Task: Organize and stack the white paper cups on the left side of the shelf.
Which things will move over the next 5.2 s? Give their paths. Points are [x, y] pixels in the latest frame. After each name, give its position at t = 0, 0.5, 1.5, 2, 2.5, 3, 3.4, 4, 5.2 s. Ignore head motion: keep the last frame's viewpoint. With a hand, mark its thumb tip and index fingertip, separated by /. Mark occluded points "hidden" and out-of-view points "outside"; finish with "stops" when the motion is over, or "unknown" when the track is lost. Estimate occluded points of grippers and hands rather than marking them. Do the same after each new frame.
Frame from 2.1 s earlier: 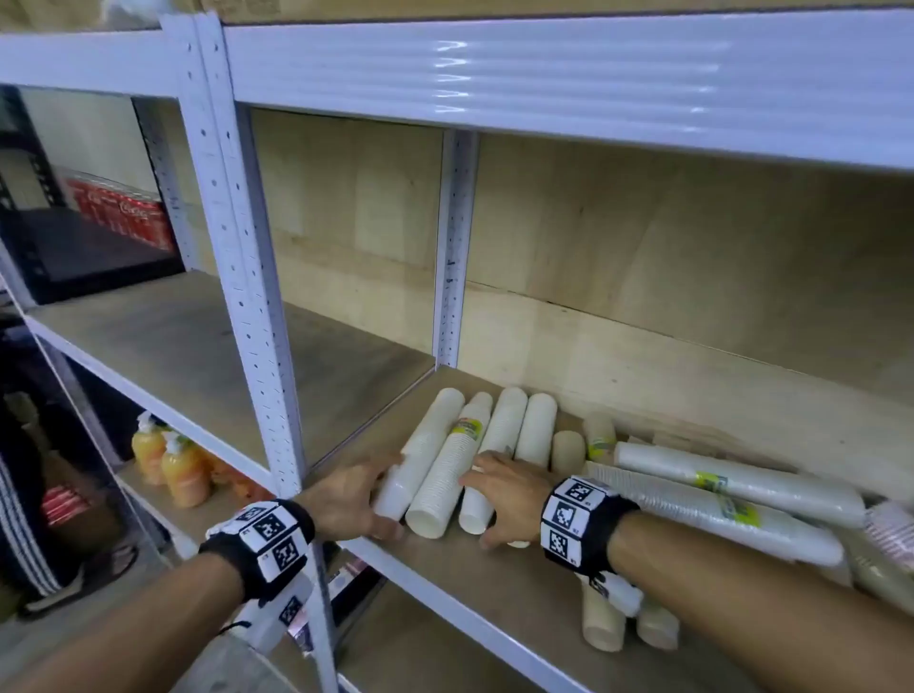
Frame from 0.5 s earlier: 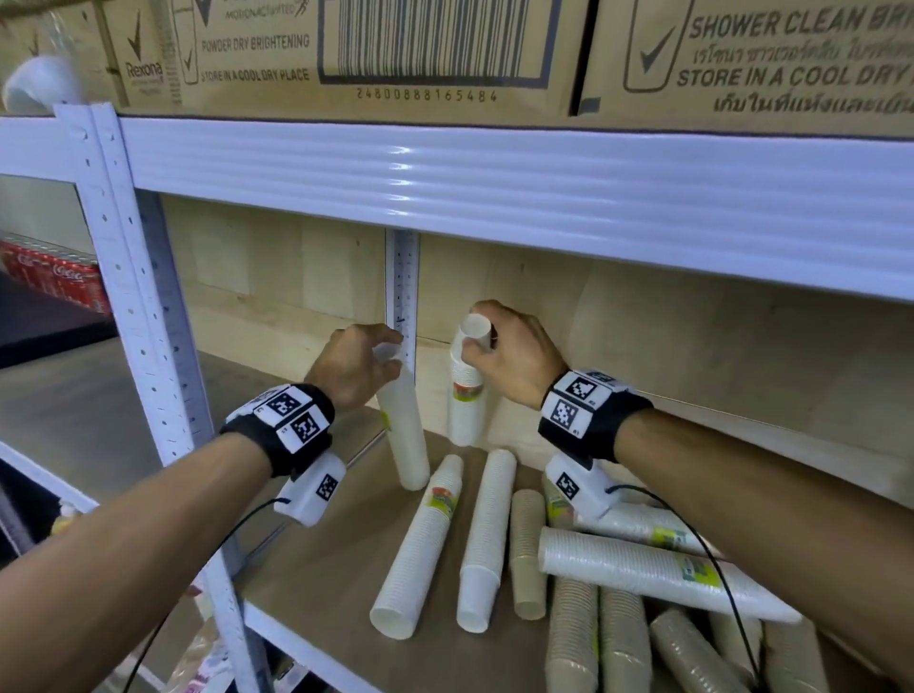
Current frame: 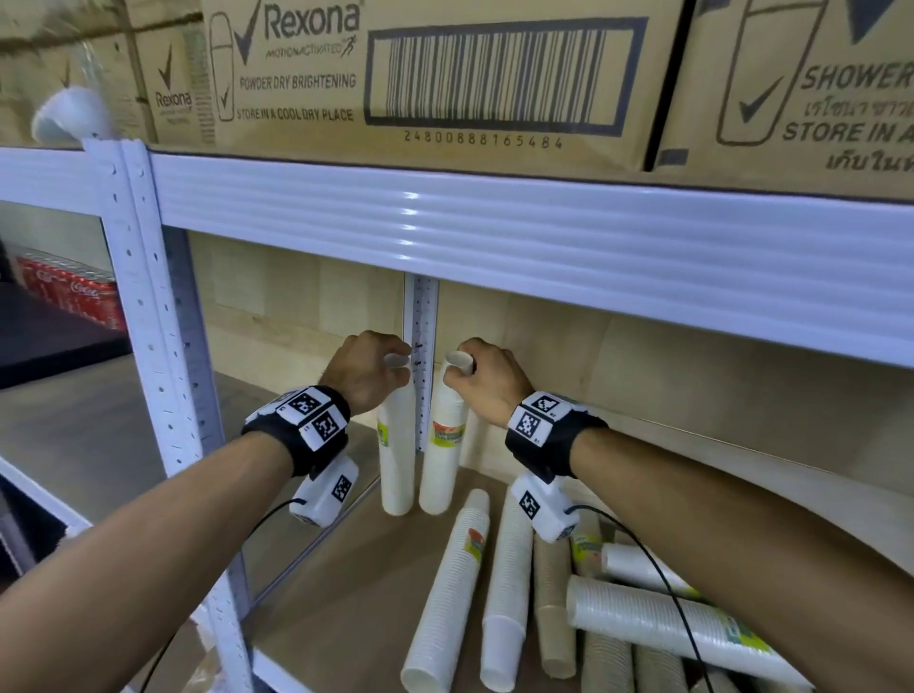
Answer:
white paper cup stack: [448, 590] [448, 590] [448, 590] [448, 590] [448, 590] [447, 600] [446, 595] [447, 594] [397, 453]
white paper cup stack: [657, 572] [657, 572] [657, 572] [657, 572] [657, 572] [688, 580] [684, 577] [682, 565] [468, 446]
left hand: [406, 369]/[410, 353] [416, 374]/[424, 356] [420, 374]/[418, 351] [428, 352]/[424, 321] [493, 425]/[486, 390] [484, 558]/[473, 499] [474, 603]/[461, 525] [469, 603]/[455, 527] [401, 495]/[386, 443]
right hand: [448, 368]/[455, 362] [442, 376]/[444, 356] [438, 379]/[438, 357] [463, 394]/[470, 355] [572, 504]/[572, 454] [663, 583]/[648, 522] [670, 593]/[653, 553] [668, 583]/[651, 529] [447, 419]/[473, 393]

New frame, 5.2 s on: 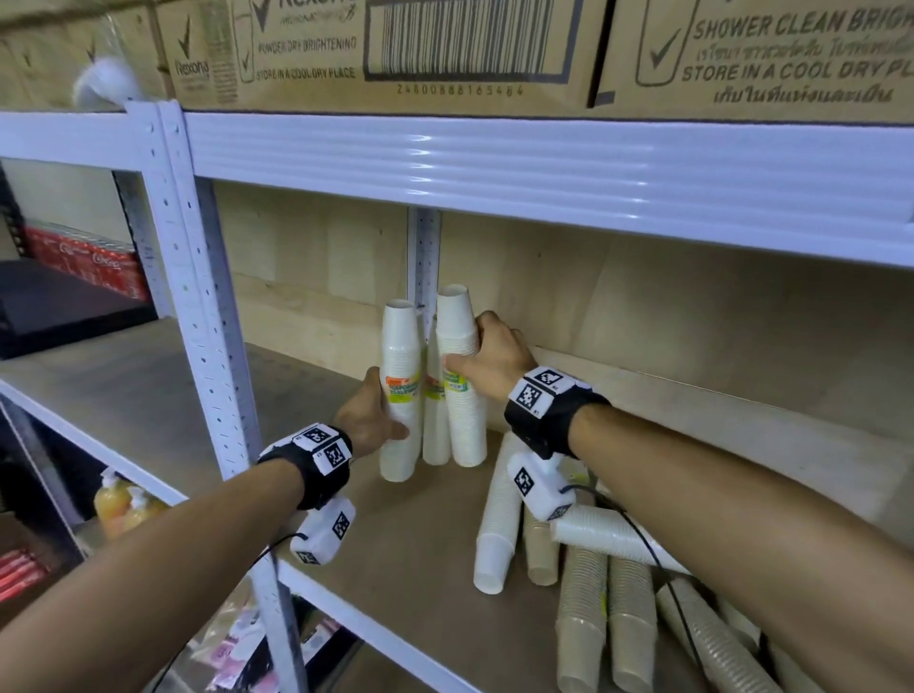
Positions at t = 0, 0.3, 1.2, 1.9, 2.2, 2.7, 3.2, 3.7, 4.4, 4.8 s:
white paper cup stack: [400, 391] [399, 404] [399, 409] [400, 409] [401, 409] [423, 422] stops
white paper cup stack: [461, 377] [434, 396] [432, 409] [433, 408] [435, 407] [457, 413] stops
white paper cup stack: [501, 517] [501, 517] [501, 517] [501, 517] [501, 517] [501, 517] [501, 517] [507, 513] [501, 510] [492, 469]
white paper cup stack: [621, 536] [621, 536] [621, 536] [621, 536] [621, 536] [621, 536] [621, 536] [658, 545] [658, 539] [639, 498]
left hand: [405, 432]/[391, 387] [407, 445]/[397, 406] [418, 330]/[402, 308] [412, 343]/[414, 330] [413, 338]/[414, 326] [493, 275]/[491, 252] [542, 421]/[531, 386] [519, 547]/[492, 484] [506, 553]/[483, 488] [491, 469]/[477, 453]
right hand: [445, 360]/[468, 339] [424, 380]/[446, 360] [423, 336]/[444, 316] [430, 344]/[435, 332] [434, 345]/[437, 324] [517, 357]/[514, 320] [669, 505]/[669, 452] [702, 586]/[692, 524] [729, 590]/[715, 536] [703, 491]/[703, 455]

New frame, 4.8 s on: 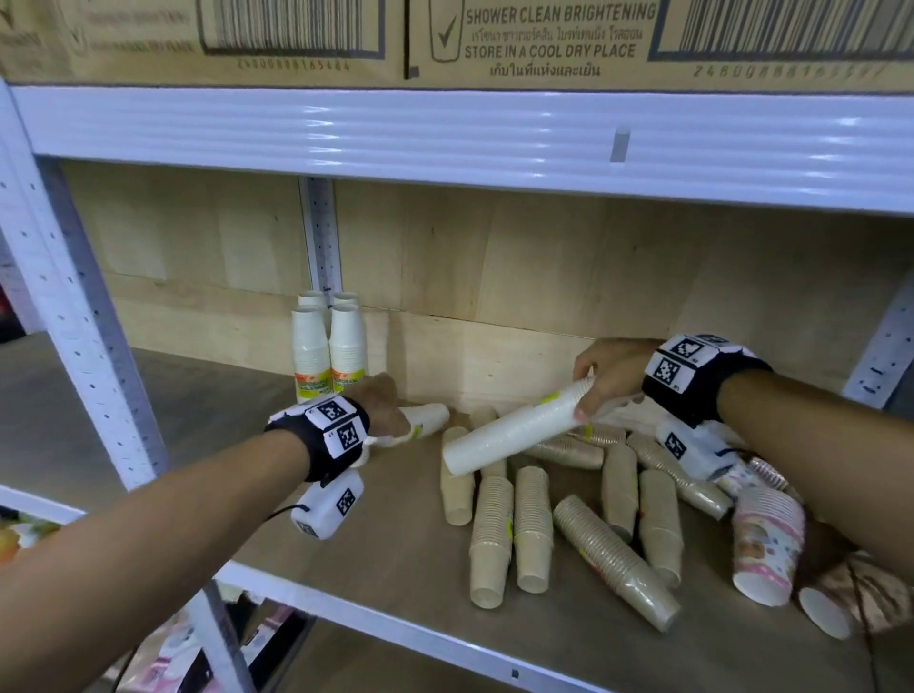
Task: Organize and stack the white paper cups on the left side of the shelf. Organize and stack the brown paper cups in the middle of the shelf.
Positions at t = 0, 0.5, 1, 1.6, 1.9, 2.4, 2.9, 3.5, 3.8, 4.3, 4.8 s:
white paper cup stack: [400, 427] [371, 412] [286, 401] [282, 404] [284, 403] [286, 402] [287, 398] [287, 398] [295, 405] stops
white paper cup stack: [521, 427] [463, 393] [365, 386] [326, 402] [327, 401] [327, 398] [326, 394] [327, 393] [339, 408] stops
brown paper cup stack: [457, 483] [457, 483] [457, 483] [457, 483] [457, 483] [457, 483] [457, 483] [457, 483] [457, 483] [457, 483] [437, 476]
left hand: [401, 428]/[388, 417] [374, 346]/[371, 337] [305, 333]/[309, 315] [314, 334]/[313, 318] [311, 335]/[314, 318] [309, 335]/[313, 320] [310, 334]/[314, 320] [314, 334]/[317, 319] [342, 291]/[333, 274] [451, 331]/[444, 312] [454, 470]/[439, 424]
right hand: [574, 415]/[576, 388] [469, 340]/[469, 312] [363, 336]/[361, 302] [310, 343]/[320, 325] [319, 339]/[324, 328] [325, 334]/[322, 326] [329, 336]/[323, 329] [333, 342]/[329, 321] [373, 336]/[363, 296] [457, 413]/[446, 370] [497, 539]/[476, 481]

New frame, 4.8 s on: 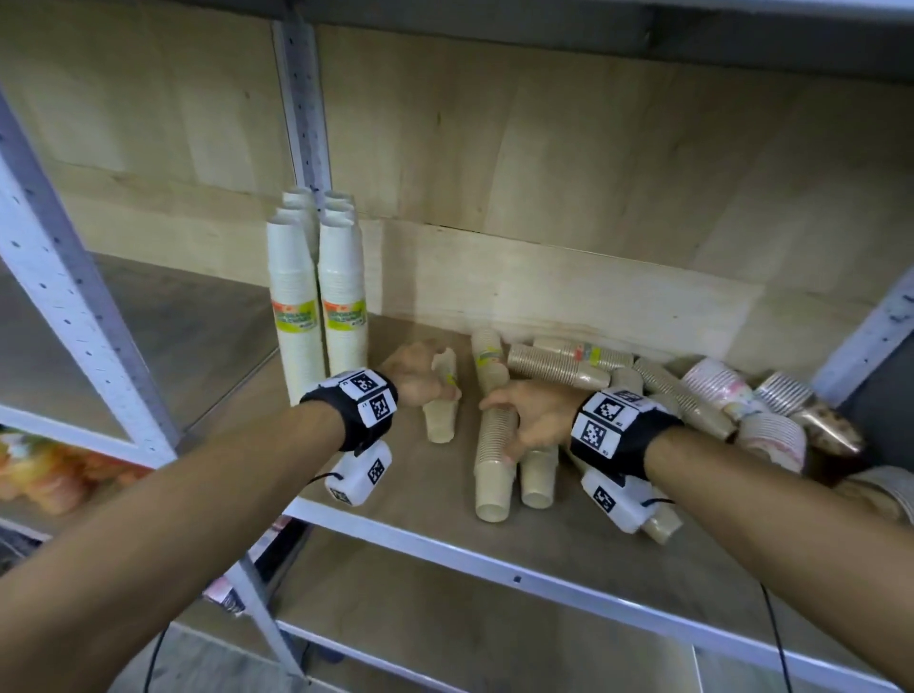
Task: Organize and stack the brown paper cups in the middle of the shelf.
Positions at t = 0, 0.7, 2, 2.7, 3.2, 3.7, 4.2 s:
brown paper cup stack: [441, 396] [447, 387] [423, 360] [421, 323] [428, 318] [427, 313] [430, 311]
brown paper cup stack: [496, 462] [474, 467] [466, 352] [453, 308] [458, 302] [463, 297] [462, 295]
left hand: [459, 390]/[443, 343] [440, 421]/[438, 370] [423, 327]/[436, 312] [417, 284]/[424, 270] [423, 287]/[428, 282] [421, 282]/[427, 282] [427, 279]/[433, 282]
right hand: [503, 458]/[481, 402] [484, 492]/[464, 432] [450, 340]/[464, 316] [446, 301]/[457, 276] [452, 302]/[460, 279] [458, 289]/[448, 290] [457, 285]/[449, 281]

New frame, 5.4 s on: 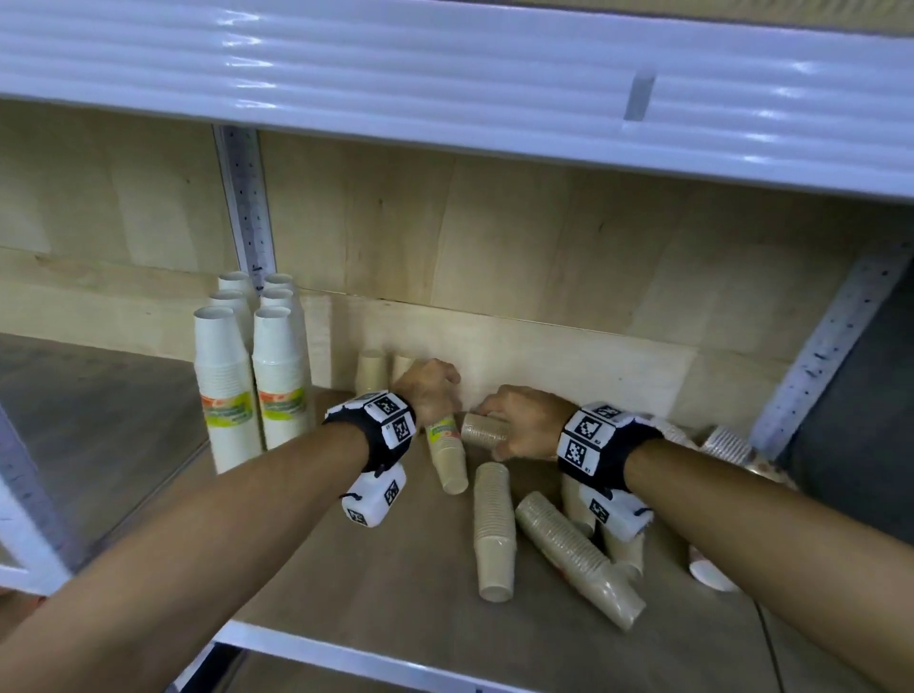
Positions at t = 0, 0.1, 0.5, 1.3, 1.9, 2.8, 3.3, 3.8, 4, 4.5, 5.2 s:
brown paper cup stack: [446, 449] [447, 453] [446, 446] [445, 438] [439, 434] [417, 428] stops
brown paper cup stack: [494, 530] [494, 530] [493, 532] [455, 536] [447, 521] [455, 426] stops
left hand: [459, 399]/[455, 381] [457, 419]/[455, 397] [469, 474]/[454, 439] [439, 481]/[446, 434] [423, 470]/[435, 431] [432, 387]/[430, 378] [438, 380]/[435, 369] [437, 388]/[440, 373] [441, 382]/[434, 366] [436, 385]/[433, 374] [436, 390]/[437, 374]
right hand: [491, 457]/[480, 415] [503, 478]/[490, 435] [517, 548]/[486, 491] [461, 558]/[451, 503] [454, 540]/[436, 507] [444, 420]/[462, 397] [458, 391]/[449, 369] [460, 393]/[451, 381] stops

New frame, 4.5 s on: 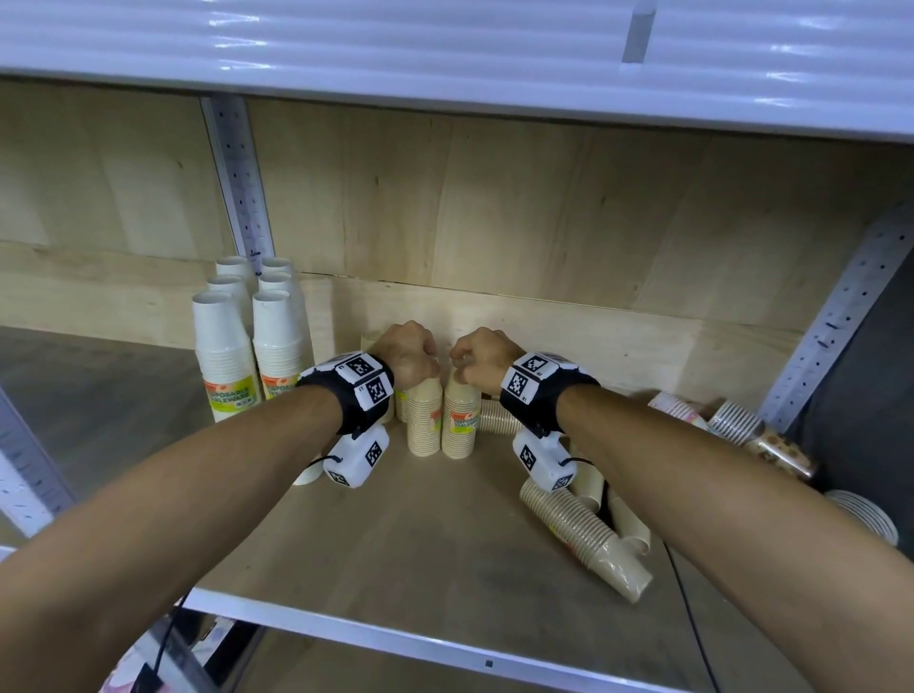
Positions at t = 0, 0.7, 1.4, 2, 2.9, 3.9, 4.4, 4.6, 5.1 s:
brown paper cup stack: [424, 412] [422, 414] [378, 398] [363, 403] [367, 380] stops
brown paper cup stack: [460, 412] [459, 411] [416, 393] [398, 396] [405, 373] stops
brown paper cup stack: [500, 417] [500, 417] [500, 417] [500, 417] [500, 417] [533, 419] [530, 403] [519, 385] [502, 399]
brown paper cup stack: [587, 539] [587, 539] [587, 539] [587, 539] [587, 539] [572, 536] [562, 504] [549, 475] [540, 420]
left hand: [438, 366]/[435, 355] [438, 370]/[440, 355] [392, 346]/[395, 344] [374, 349]/[379, 346] [518, 397]/[524, 371] [502, 431]/[518, 395] [499, 425]/[527, 383] [500, 419]/[513, 378] [499, 436]/[496, 397]
right hand: [463, 374]/[456, 368] [460, 375]/[454, 362] [417, 359]/[414, 350] [400, 370]/[401, 358] [548, 454]/[556, 422] [559, 560]/[571, 506] [552, 516]/[559, 482] [547, 471]/[555, 444] [538, 402]/[543, 384]

